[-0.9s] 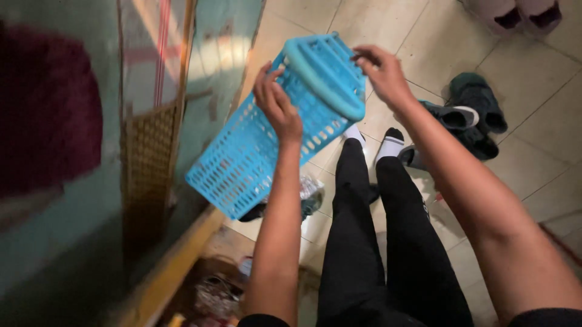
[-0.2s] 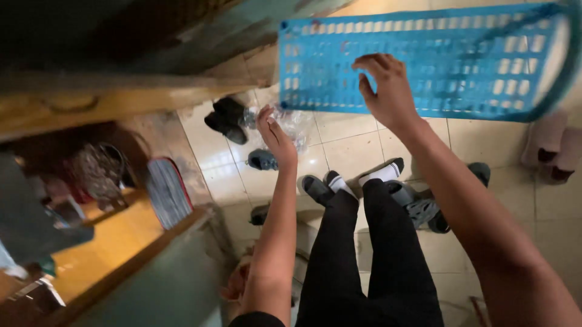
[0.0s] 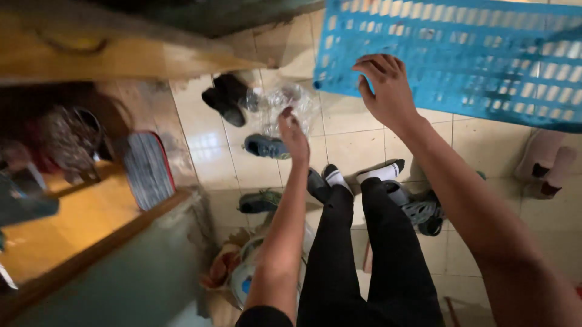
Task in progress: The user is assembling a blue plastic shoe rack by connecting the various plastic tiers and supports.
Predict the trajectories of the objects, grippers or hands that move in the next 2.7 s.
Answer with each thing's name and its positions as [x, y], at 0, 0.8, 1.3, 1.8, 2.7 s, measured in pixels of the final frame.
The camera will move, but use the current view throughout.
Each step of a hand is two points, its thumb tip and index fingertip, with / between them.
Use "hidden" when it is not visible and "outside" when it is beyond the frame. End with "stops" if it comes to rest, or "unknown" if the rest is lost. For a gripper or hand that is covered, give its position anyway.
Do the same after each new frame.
blue plastic shoe rack: [459, 59] [392, 52] [397, 59] [427, 48] [435, 52]
left hand: [295, 120]/[292, 109] [338, 95]/[354, 96] [343, 90]/[359, 85] [323, 78]/[327, 79] [338, 31]/[343, 42]
right hand: [362, 80]/[356, 71] [309, 71]/[328, 77] [312, 75]/[325, 78] [306, 63]/[307, 62] outside/[345, 5]

